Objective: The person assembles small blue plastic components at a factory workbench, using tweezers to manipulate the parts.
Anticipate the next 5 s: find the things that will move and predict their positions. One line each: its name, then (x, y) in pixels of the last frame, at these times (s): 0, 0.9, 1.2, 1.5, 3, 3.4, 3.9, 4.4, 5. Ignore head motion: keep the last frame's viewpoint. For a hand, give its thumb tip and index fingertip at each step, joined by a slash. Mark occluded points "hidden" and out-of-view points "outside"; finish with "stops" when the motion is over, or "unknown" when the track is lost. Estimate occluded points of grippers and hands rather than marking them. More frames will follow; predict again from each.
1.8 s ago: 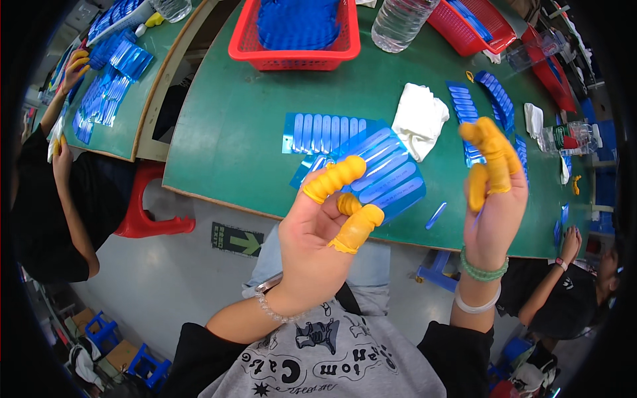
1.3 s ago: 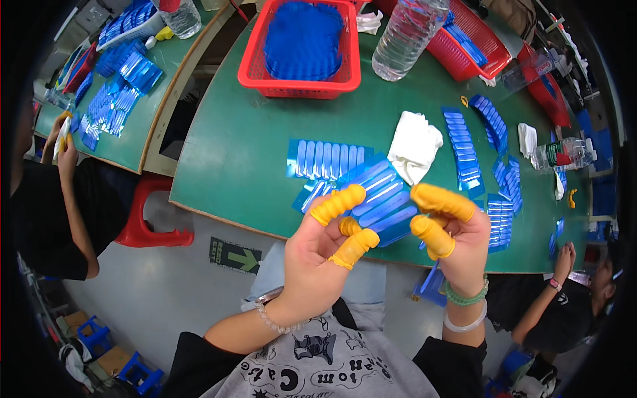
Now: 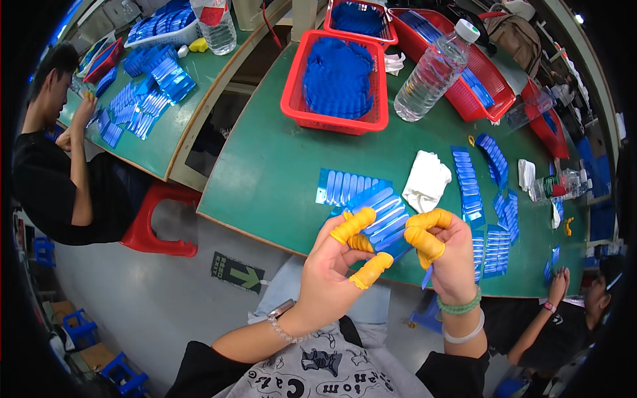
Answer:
blue film sheet with a full row of strips: (378, 221) (378, 219) (364, 216) (364, 209) (379, 236) (381, 237) (384, 231) (379, 229) (375, 226)
left hand: (386, 263)/(372, 215) (372, 252)/(365, 218) (364, 249)/(346, 208) (359, 240)/(333, 190) (375, 271)/(371, 216) (374, 266)/(372, 219) (374, 257)/(373, 216) (372, 262)/(367, 217) (367, 260)/(362, 215)
right hand: (411, 234)/(411, 225) (391, 242)/(406, 191) (378, 242)/(395, 187) (384, 235)/(391, 187) (401, 261)/(414, 181) (400, 261)/(412, 183) (423, 255)/(459, 191) (424, 233)/(425, 199) (401, 243)/(397, 200)

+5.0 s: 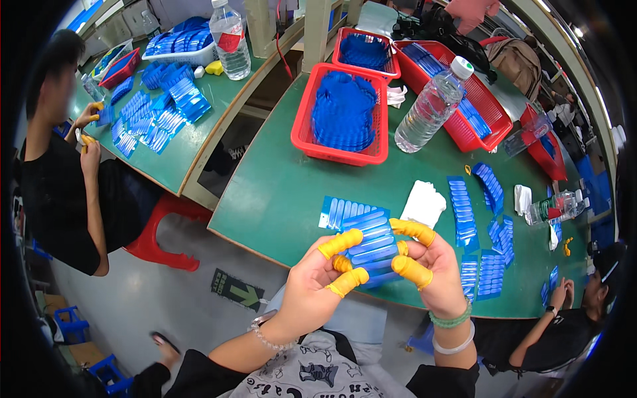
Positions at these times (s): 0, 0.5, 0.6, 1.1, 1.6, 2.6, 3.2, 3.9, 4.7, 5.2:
blue film sheet with a full row of strips: (372, 248) (373, 252) (372, 252) (372, 250) (385, 242) (382, 242) (343, 244) (344, 243) (354, 247) (369, 238)
small blue plastic strip: (420, 285) (420, 285) (420, 285) (420, 285) (420, 285) (420, 285) (420, 285) (431, 284) (416, 267) (379, 266)
left hand: (363, 279)/(360, 238) (365, 278)/(362, 239) (365, 278)/(361, 239) (365, 274)/(361, 237) (375, 274)/(375, 242) (367, 272)/(368, 237) (337, 267)/(328, 226) (344, 276)/(333, 228) (352, 280)/(345, 230) (370, 282)/(359, 225)
right hand: (395, 264)/(393, 225) (397, 270)/(395, 226) (397, 269)/(395, 225) (393, 267)/(396, 222) (397, 267)/(410, 222) (391, 267)/(403, 234) (437, 270)/(456, 243) (420, 297)/(445, 252) (424, 279)/(448, 231) (398, 268)/(424, 218)

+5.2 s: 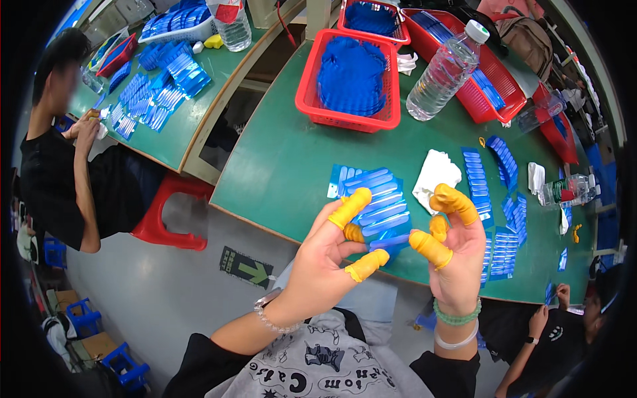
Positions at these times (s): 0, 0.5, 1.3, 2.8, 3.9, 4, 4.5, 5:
blue film sheet with a full row of strips: (380, 209) (385, 212) (382, 212) (348, 247) (370, 279) (375, 282) (403, 287) (420, 295)
left hand: (381, 257)/(369, 195) (386, 257)/(377, 197) (382, 250)/(373, 197) (346, 282)/(323, 236) (361, 290)/(343, 241) (365, 290)/(348, 241) (389, 289)/(376, 250) (402, 308)/(402, 273)
right hand: (412, 242)/(439, 188) (414, 237)/(442, 186) (410, 237)/(436, 189) (357, 274)/(366, 269) (373, 307)/(380, 297) (377, 300)/(384, 291) (402, 297)/(414, 280) (412, 311)/(423, 290)

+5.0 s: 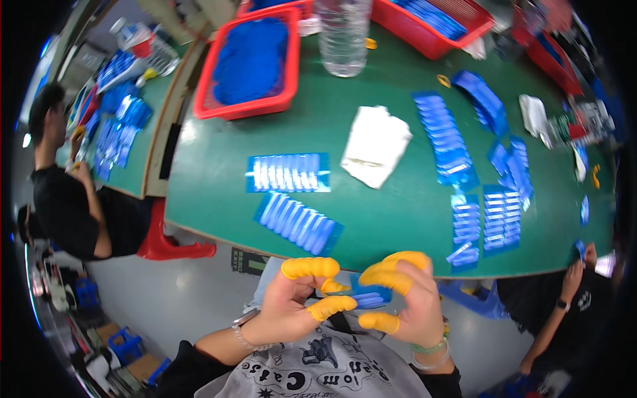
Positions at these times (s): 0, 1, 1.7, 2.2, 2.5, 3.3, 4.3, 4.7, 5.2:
blue film sheet with a full row of strips: (364, 293) (283, 264) (303, 185) (276, 170) (279, 187) (410, 220) stops
blue film sheet with a full row of strips: (298, 223) (298, 223) (298, 223) (298, 223) (298, 223) (301, 224) (297, 222) (281, 215) (240, 205)
left hand: (343, 308)/(327, 269) (267, 276)/(242, 248) (246, 216)/(230, 190) (251, 200)/(239, 163) (255, 205)/(227, 166) (317, 237)/(314, 209) (264, 208)/(262, 189) (279, 265)/(274, 227) (242, 241)/(220, 198)
right hand: (357, 311)/(370, 284) (328, 277)/(334, 251) (342, 200)/(342, 178) (316, 170)/(311, 146) (329, 189)/(327, 163) (427, 250)/(452, 231) (393, 245)/(402, 234) (381, 246)/(399, 234) (279, 232)/(311, 188)

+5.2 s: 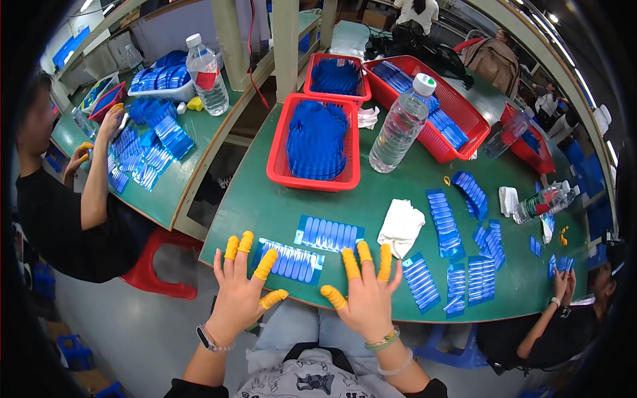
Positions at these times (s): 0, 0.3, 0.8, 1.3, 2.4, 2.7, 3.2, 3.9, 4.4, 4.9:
blue film sheet with a full row of strips: (420, 283) (420, 283) (420, 283) (420, 283) (420, 283) (420, 283) (420, 283) (401, 303) (386, 318) (379, 331)
left hand: (285, 293)/(271, 253) (311, 277)/(310, 251) (360, 284)/(359, 257) (359, 282)/(358, 255) (358, 281)/(355, 254) (357, 282)/(355, 253) (378, 307)/(385, 286) (387, 334)/(393, 310) (374, 330)/(382, 327) (369, 338)/(370, 335)
right hand: (325, 288)/(352, 256) (314, 282)/(334, 252) (364, 272)/(364, 259) (356, 274)/(360, 259) (353, 275)/(363, 256) (355, 278)/(362, 258) (442, 323)/(449, 314) (402, 333)/(406, 323) (399, 332)/(400, 332) (388, 333)/(387, 324)

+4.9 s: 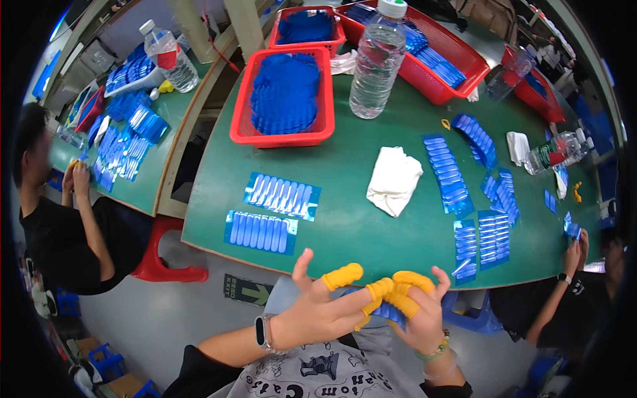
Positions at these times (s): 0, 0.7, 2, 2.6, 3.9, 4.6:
blue film sheet with a full row of strips: (376, 304) (364, 289) (389, 256) stops
blue film sheet with a crooked strip: (465, 251) (465, 251) (455, 265) (408, 295) (303, 263) (305, 275)
left hand: (365, 312)/(365, 309) (342, 299)/(337, 279) (367, 302)/(384, 302) (388, 304)/(395, 299) (257, 228)/(288, 205) (259, 243)/(288, 218)
right hand: (388, 305)/(385, 295) (383, 302)/(393, 286) (450, 304)/(451, 300) (404, 338)/(405, 335) (319, 326)/(334, 305) (306, 240)/(317, 191)

